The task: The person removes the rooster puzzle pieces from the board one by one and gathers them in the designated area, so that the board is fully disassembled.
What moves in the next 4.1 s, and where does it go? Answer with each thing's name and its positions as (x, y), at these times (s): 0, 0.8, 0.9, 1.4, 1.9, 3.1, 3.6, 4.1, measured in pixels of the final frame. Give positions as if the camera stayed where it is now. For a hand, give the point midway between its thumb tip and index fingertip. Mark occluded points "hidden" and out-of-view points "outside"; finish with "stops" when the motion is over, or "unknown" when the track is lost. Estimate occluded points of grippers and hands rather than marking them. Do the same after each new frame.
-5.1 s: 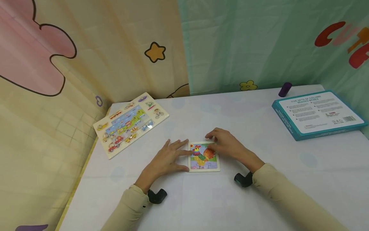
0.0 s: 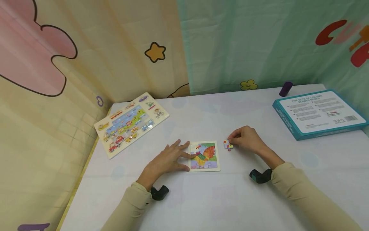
right hand: (229, 141) (230, 141) (229, 140) (206, 145) (197, 149) (199, 146) (200, 146) (200, 150)

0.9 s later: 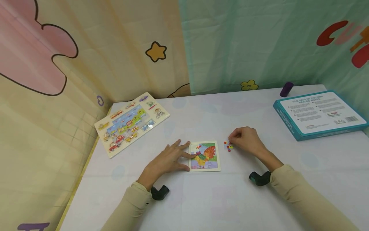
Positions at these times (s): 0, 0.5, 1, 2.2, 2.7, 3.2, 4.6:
blue edge puzzle piece with red rooster comb: (203, 147) (203, 147) (201, 148) (202, 147) (202, 147) (202, 147) (239, 144)
right hand: (230, 141) (206, 145) (198, 149) (199, 146) (200, 146) (201, 150) (240, 143)

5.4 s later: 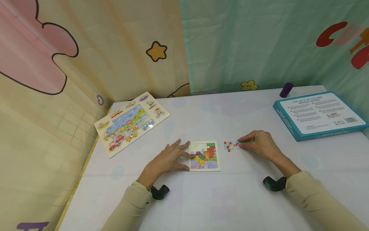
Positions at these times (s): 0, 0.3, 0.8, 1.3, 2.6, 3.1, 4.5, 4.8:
green corner puzzle piece with red tail top: (212, 148) (212, 148) (212, 148) (212, 148) hidden (211, 147) (253, 144) (252, 144)
right hand: (240, 144) (240, 143) (224, 140) (207, 143) (207, 144) (207, 143) (253, 141) (252, 141)

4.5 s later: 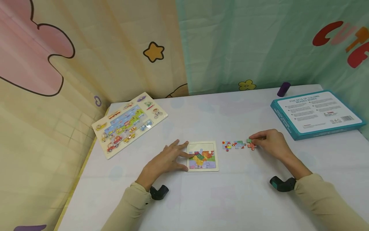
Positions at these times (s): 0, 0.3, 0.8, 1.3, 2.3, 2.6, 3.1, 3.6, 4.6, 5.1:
right hand: (251, 140) (250, 141) (251, 141) (252, 138) (201, 153) (195, 156) stops

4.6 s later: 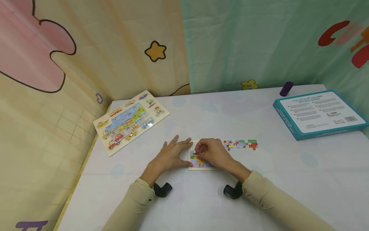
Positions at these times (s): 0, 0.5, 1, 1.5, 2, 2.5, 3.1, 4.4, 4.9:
lilac and green edge puzzle piece with rooster chest: (195, 154) (195, 153) (212, 153) (230, 155) (229, 155) (229, 155) (228, 155) hidden hidden
right hand: (196, 155) (197, 153) (214, 152) (232, 153) (232, 154) (233, 155) (229, 152) (204, 155) (204, 155)

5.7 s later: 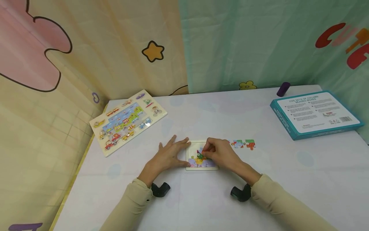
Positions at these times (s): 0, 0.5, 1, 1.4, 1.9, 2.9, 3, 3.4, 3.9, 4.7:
puzzle piece with green and yellow rooster body: (201, 154) (203, 153) (223, 154) (238, 153) (240, 154) (240, 155) (240, 155) (239, 157) hidden hidden
right hand: (202, 154) (204, 153) (225, 152) (240, 151) (242, 152) (243, 153) (243, 152) (232, 149) (211, 154) (212, 156)

